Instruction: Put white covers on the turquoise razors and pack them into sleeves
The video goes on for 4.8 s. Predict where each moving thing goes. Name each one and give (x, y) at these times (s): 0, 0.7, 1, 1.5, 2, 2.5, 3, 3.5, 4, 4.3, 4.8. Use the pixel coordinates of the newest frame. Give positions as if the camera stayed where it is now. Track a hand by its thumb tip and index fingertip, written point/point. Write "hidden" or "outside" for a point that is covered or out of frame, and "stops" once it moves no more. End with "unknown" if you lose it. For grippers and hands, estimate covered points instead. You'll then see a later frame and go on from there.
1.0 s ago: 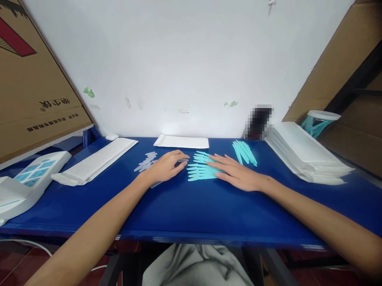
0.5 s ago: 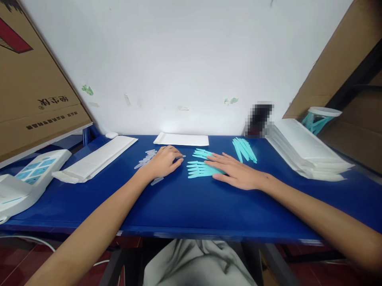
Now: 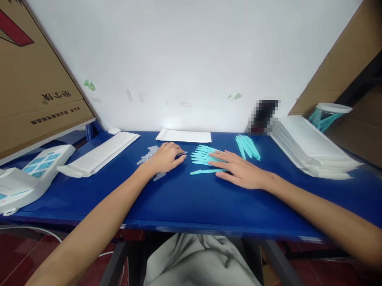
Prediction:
turquoise razor: (214, 171) (217, 180) (218, 171) (233, 153) (223, 163) (222, 171) (220, 171) (220, 171) (220, 172) (220, 171) (214, 172)
translucent white razor cover: (184, 153) (182, 157) (185, 151) (193, 153) (201, 171) (202, 174) stops
left hand: (186, 156)/(186, 154) (183, 156)/(186, 156) (188, 152)/(189, 151) (190, 157)/(196, 152) (200, 172)/(200, 175) (201, 174)/(202, 176) (202, 175)/(204, 176) (203, 172)/(197, 175) (200, 171)/(198, 174) (197, 171)/(198, 175) (197, 170)/(197, 175)
right hand: (217, 176)/(206, 165) (217, 181)/(223, 182) (220, 172)/(225, 176) (224, 161)/(229, 158) (224, 166)/(229, 170) (226, 172)/(230, 176) (223, 171)/(227, 176) (224, 171)/(224, 174) (224, 172)/(230, 176) (223, 172)/(227, 176) (217, 173)/(222, 177)

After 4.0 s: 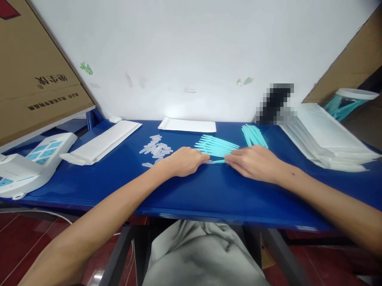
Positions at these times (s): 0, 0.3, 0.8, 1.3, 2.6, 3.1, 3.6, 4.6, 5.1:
turquoise razor: (224, 161) (225, 161) (219, 161) (214, 162) (233, 173) stops
turquoise razor: hidden hidden hidden hidden (221, 157) (220, 160) (225, 142) (226, 141) (227, 145)
translucent white razor cover: (209, 162) (211, 162) (209, 161) (207, 161) (213, 172) stops
translucent white razor cover: hidden hidden hidden hidden (179, 144) (192, 144) (192, 142) (203, 145) (204, 145)
left hand: (204, 161)/(201, 164) (201, 160)/(201, 164) (201, 160)/(201, 165) (203, 161)/(201, 165) (181, 145)/(180, 146) (190, 146)/(194, 145) (192, 144)/(194, 144) (203, 146)/(201, 150) (203, 146)/(202, 151)
right hand: (228, 162)/(234, 166) (227, 162)/(231, 166) (222, 162)/(226, 167) (217, 163)/(222, 167) (224, 159)/(227, 161) (225, 160)/(221, 162) (229, 153)/(226, 154) (230, 149)/(225, 149) (230, 149)/(228, 150)

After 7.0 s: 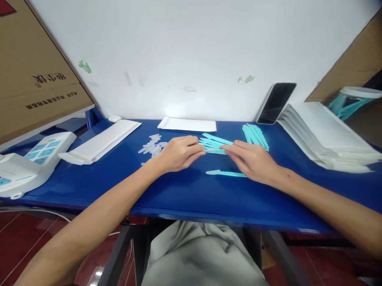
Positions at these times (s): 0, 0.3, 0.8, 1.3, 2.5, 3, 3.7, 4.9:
turquoise razor: (222, 151) (223, 152) (225, 157) (224, 156) (222, 154) (227, 160) (231, 166) (231, 166)
translucent white razor cover: (204, 151) (206, 152) (208, 160) (208, 159) (207, 155) (211, 162) stops
translucent white razor cover: hidden hidden hidden hidden hidden hidden (169, 145) (190, 141)
left hand: (205, 155)/(201, 154) (207, 156)/(202, 155) (193, 146)/(190, 147) (208, 162)/(202, 161) (208, 157)/(199, 162) (179, 135)/(176, 140) (169, 145)/(170, 147) (191, 143)/(193, 142)
right hand: (229, 154)/(220, 151) (228, 154)/(220, 151) (228, 158)/(220, 157) (226, 158)/(223, 161) (226, 158)/(218, 155) (228, 160)/(219, 162) (228, 156)/(224, 156) (230, 158)/(230, 158)

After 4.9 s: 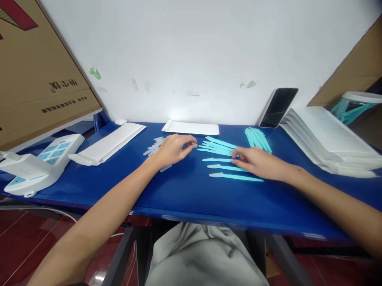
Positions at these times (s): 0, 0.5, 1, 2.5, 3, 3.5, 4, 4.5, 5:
turquoise razor: (227, 160) (228, 161) (229, 145) (228, 147) (226, 152) (226, 153) (228, 156) (233, 169) (234, 170)
translucent white razor cover: (193, 144) (196, 145) (199, 136) (206, 147) (205, 151) (207, 151) (210, 156) (215, 164) (215, 165)
left hand: (195, 146)/(196, 145) (196, 147)/(200, 145) (200, 139)/(194, 138) (208, 148)/(205, 147) (211, 152)/(210, 151) (212, 152)/(210, 152) (205, 145)/(203, 145) (173, 139)/(168, 144) (174, 156)/(172, 155)
right hand: (233, 161)/(232, 161) (233, 160)/(237, 164) (239, 150)/(233, 148) (238, 150)/(228, 149) (235, 154)/(225, 152) (231, 155)/(223, 156) (230, 155)/(238, 166) (232, 160)/(230, 164) (231, 161)/(224, 163)

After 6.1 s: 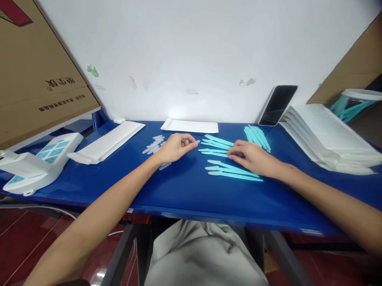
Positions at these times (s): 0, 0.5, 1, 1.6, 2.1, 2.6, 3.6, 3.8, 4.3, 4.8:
turquoise razor: (226, 155) (227, 153) (228, 144) (226, 147) (226, 148) (224, 152) (227, 154) (227, 160) (230, 164) (230, 164)
translucent white razor cover: (196, 142) (197, 146) (201, 140) (202, 143) (203, 146) (206, 151) (208, 152) (209, 160) stops
translucent white razor cover: hidden hidden hidden hidden hidden hidden hidden (165, 143) (167, 145) (181, 144)
left hand: (200, 145)/(195, 148) (199, 145)/(199, 147) (200, 142)/(198, 141) (204, 146)/(201, 144) (206, 149)/(202, 149) (209, 154)/(205, 155) (184, 135)/(185, 132) (167, 138)/(166, 136) (171, 145)/(168, 144) (182, 144)/(186, 141)
right hand: (229, 156)/(227, 157) (230, 156)/(229, 158) (235, 148)/(232, 150) (232, 152)/(229, 156) (232, 152)/(225, 154) (228, 156)/(222, 158) (229, 155)/(231, 159) (228, 158)/(230, 163) (229, 156)/(233, 156) (232, 156)/(224, 155)

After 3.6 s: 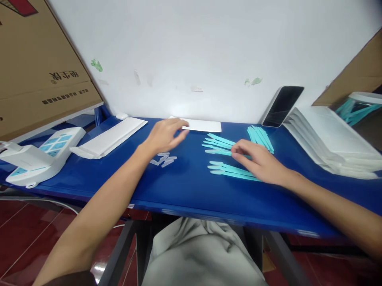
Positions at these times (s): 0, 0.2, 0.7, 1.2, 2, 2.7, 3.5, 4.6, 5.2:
turquoise razor: (230, 153) (229, 160) (233, 164) stops
turquoise razor: (226, 149) (226, 149) (226, 149) (227, 151) (231, 148) (230, 146) (232, 147) (233, 155) (235, 160)
translucent white razor cover: hidden (167, 140) (170, 142) (184, 142) (202, 140) (206, 145) (211, 145) (217, 153) (217, 154)
left hand: (187, 133)/(188, 130) (170, 135)/(169, 134) (173, 142)/(171, 142) (185, 142)/(188, 139) (202, 141)/(197, 140) (208, 147)/(202, 146) (211, 149)/(207, 149) (175, 129)/(174, 131) (172, 137)/(169, 134)
right hand: (232, 154)/(234, 158) (231, 158)/(232, 163) (232, 155)/(236, 156) (235, 155)/(226, 155) (234, 151)/(231, 155) (235, 152)/(230, 153) (239, 151)/(229, 150) (232, 153)/(230, 157) (231, 155)/(226, 153)

